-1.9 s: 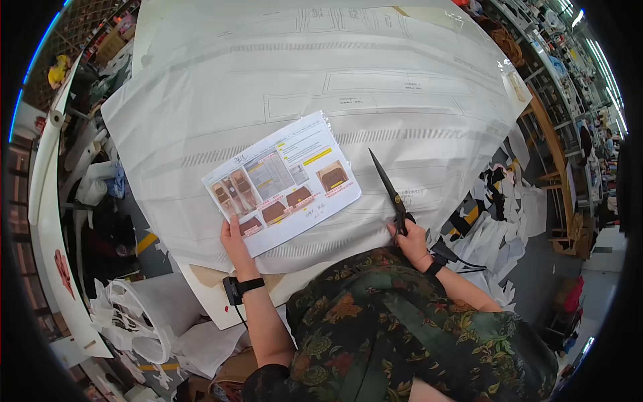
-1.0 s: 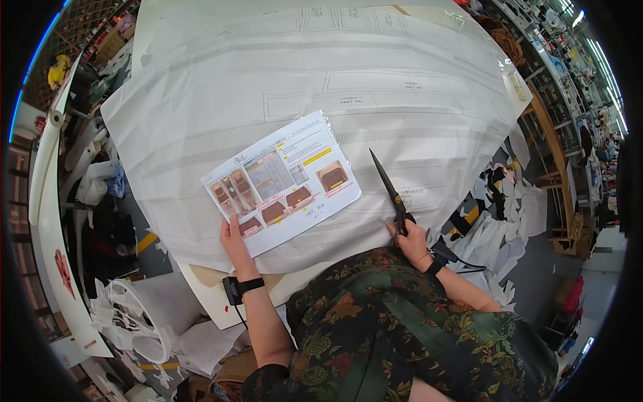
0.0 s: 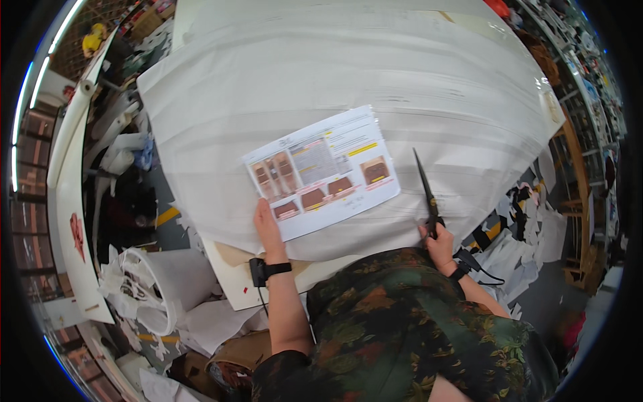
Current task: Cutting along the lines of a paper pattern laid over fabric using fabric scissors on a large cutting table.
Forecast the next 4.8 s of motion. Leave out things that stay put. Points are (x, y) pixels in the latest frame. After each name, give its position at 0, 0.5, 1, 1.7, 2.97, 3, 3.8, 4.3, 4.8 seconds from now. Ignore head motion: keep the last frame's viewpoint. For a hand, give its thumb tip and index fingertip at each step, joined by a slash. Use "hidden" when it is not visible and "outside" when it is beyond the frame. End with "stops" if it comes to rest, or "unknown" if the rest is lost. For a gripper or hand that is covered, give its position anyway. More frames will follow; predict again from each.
printed garment spec sheet: (323, 171) (321, 175) (322, 174) (324, 174) (374, 153) (378, 156) (540, 120) (558, 100) (527, 95)
large black fabric scissors: (430, 200) (432, 200) (433, 199) (434, 200) (456, 196) (455, 202) (519, 223) (538, 201) (549, 175)
left hand: (260, 204)/(270, 198) (245, 213)/(271, 195) (246, 214)/(270, 196) (249, 211)/(273, 195) (324, 200)/(308, 184) (327, 198)/(310, 183) (512, 113)/(507, 98) (549, 91)/(546, 82) (515, 88)/(511, 78)
right hand: (422, 231)/(433, 238) (424, 233)/(430, 239) (425, 232)/(432, 240) (427, 233)/(434, 240) (446, 234)/(451, 235) (447, 234)/(452, 235) (507, 237)/(506, 244) (527, 214)/(527, 220) (544, 185)/(544, 191)

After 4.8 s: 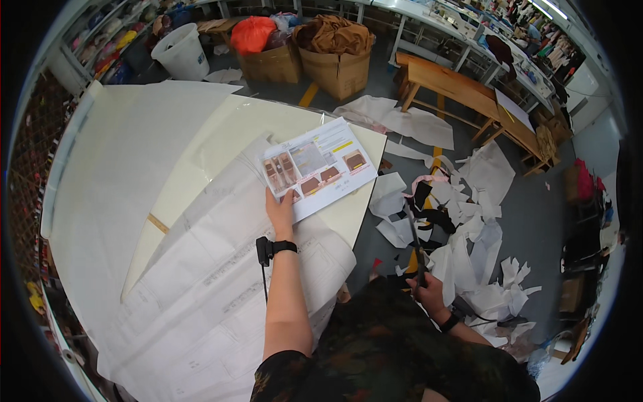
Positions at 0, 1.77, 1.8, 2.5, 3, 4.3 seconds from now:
printed garment spec sheet: (318, 168) (342, 167) stops
large black fabric scissors: (418, 251) (405, 242) (404, 241) (385, 259) (394, 234) (392, 268)
large white pattern paper: (216, 281) (216, 281) (216, 281) (216, 329) (256, 334) (255, 319)
left hand: (290, 194)/(277, 184) (349, 320)/(342, 320) (344, 322)/(338, 321) (370, 295)/(358, 304) (381, 270)/(376, 269) (406, 277)/(405, 278)
right hand: (410, 283)/(416, 287) (437, 237)/(434, 221) (437, 236)/(435, 219) (424, 256)/(419, 242) (428, 231)/(429, 223) (419, 255)/(425, 241)

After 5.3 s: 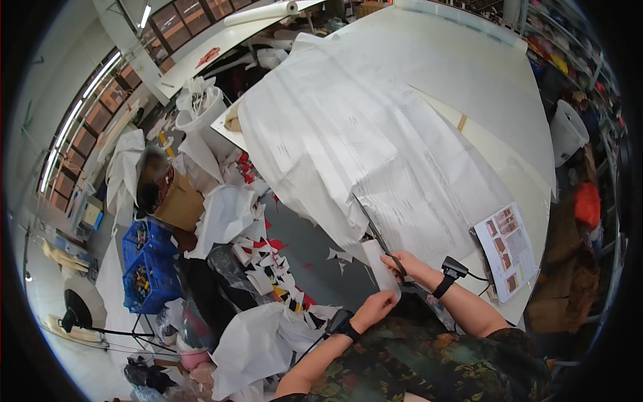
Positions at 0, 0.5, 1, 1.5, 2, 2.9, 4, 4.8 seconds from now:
large black fabric scissors: (381, 239) (380, 228) (370, 213) (341, 191) (342, 153) (314, 111) (305, 107) (222, 130)
large white pattern paper: (357, 146) (362, 148) (352, 147) (352, 147) (350, 142) (343, 127) (348, 124) (344, 109)
left hand: (395, 306)/(392, 304) (377, 289)/(378, 281) (334, 220)/(325, 209) (293, 185)/(284, 175) (306, 191)/(299, 182) (300, 186)/(298, 185) (243, 118)/(244, 123) (243, 90)/(242, 92)
right hand: (382, 259)/(394, 272) (388, 244)/(394, 264) (374, 239)/(384, 252) (340, 211)/(348, 229) (343, 169)/(354, 189) (311, 121)/(321, 135) (290, 122)/(300, 132) (205, 133)/(209, 150)

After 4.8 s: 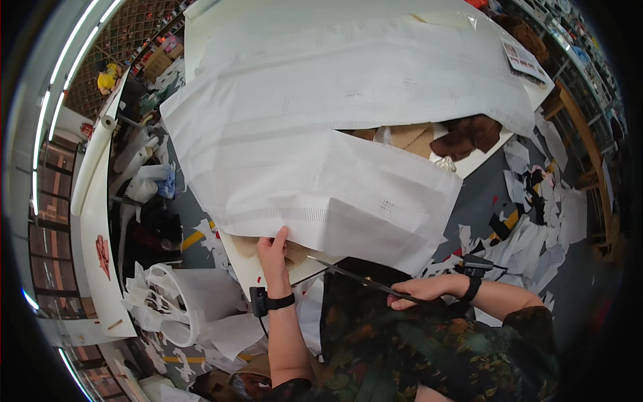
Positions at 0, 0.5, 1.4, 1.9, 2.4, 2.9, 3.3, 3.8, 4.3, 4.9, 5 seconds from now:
large black fabric scissors: (370, 283) (339, 293) (313, 270) (308, 234) (331, 279) (301, 237) (290, 216) (290, 209) (296, 211) (310, 192) (315, 189)
large white pattern paper: (327, 116) (308, 112) (317, 92) (320, 89) (310, 90) (307, 93) (308, 94) (304, 110) (308, 119) (305, 113) (304, 100)
left hand: (284, 229)/(284, 233) (280, 229)/(282, 227) (271, 205)/(271, 213) (283, 210)/(282, 211) (288, 202)/(288, 202) (287, 210)/(287, 208) (291, 216)/(292, 215) (281, 241)/(288, 241) (319, 261)/(324, 256) (329, 263)/(331, 249) (328, 260)/(330, 244)
right hand: (393, 311)/(396, 309) (327, 312)/(347, 310) (295, 307)/(319, 311) (291, 260)/(302, 281) (327, 317)/(338, 326) (285, 276)/(302, 293) (278, 239)/(274, 264) (277, 218)/(266, 246) (292, 214)/(273, 241) (299, 195)/(289, 221) (308, 194)/(296, 222)

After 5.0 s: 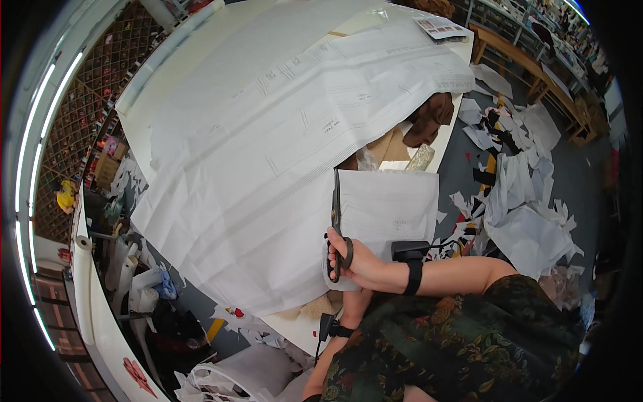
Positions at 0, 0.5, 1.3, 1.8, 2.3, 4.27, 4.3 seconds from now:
large black fabric scissors: (337, 223) (385, 199) (356, 168) (323, 173) (297, 183) (251, 195) (251, 194)
large white pattern paper: (291, 159) (291, 159) (291, 159) (273, 145) (278, 135) (269, 146) (269, 146)
small white pattern paper piece: (387, 208) (349, 257) (296, 329) (323, 304) (331, 303) (289, 295) (289, 295)
left hand: (369, 280)/(363, 266) (330, 311)/(322, 302) (234, 350)/(209, 350) (264, 282)/(254, 247) (319, 249)/(275, 251) (277, 280)/(269, 276) (277, 280)/(270, 276)
right hand: (333, 229)/(333, 259) (397, 211)/(405, 238) (376, 178)/(390, 174) (338, 181)/(359, 182) (304, 204)/(329, 207) (245, 205)/(257, 227) (245, 204)/(257, 226)

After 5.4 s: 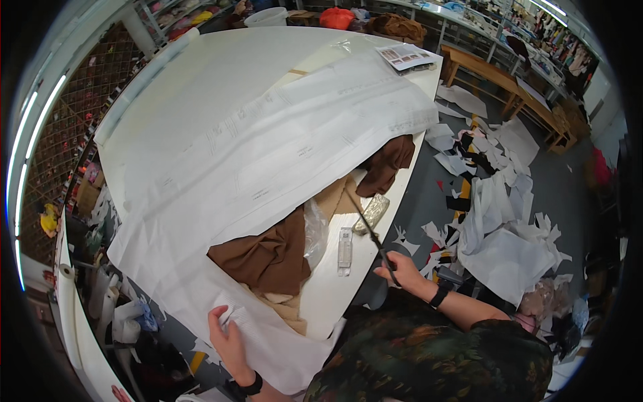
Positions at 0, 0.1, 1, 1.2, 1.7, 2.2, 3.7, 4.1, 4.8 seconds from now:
large black fabric scissors: (374, 237) (398, 231) (428, 158) (440, 154) (472, 135) (473, 120) (447, 87) (449, 88) (441, 85)
large white pattern paper: (256, 171) (256, 171) (256, 171) (256, 171) (256, 171) (360, 106) (380, 108) stops
small white pattern paper piece: (276, 347) (292, 331) (424, 179) (426, 167) (450, 127) (452, 125) (457, 120) (458, 128) (461, 126)
left hand: (231, 323)/(224, 315) (252, 318)/(245, 304) (417, 196)/(416, 190) (417, 184)/(418, 180) (450, 143)/(451, 138) (452, 138)/(449, 136) (477, 138)/(470, 139) (479, 144)/(474, 148) (482, 141)/(477, 144)
right hand: (375, 275)/(388, 271) (400, 266)/(410, 264) (441, 181)/(440, 202) (448, 166)/(445, 187) (482, 145)/(485, 161) (487, 130)/(489, 138) (461, 78)/(465, 84) (466, 79)/(466, 86) (454, 77)/(459, 79)

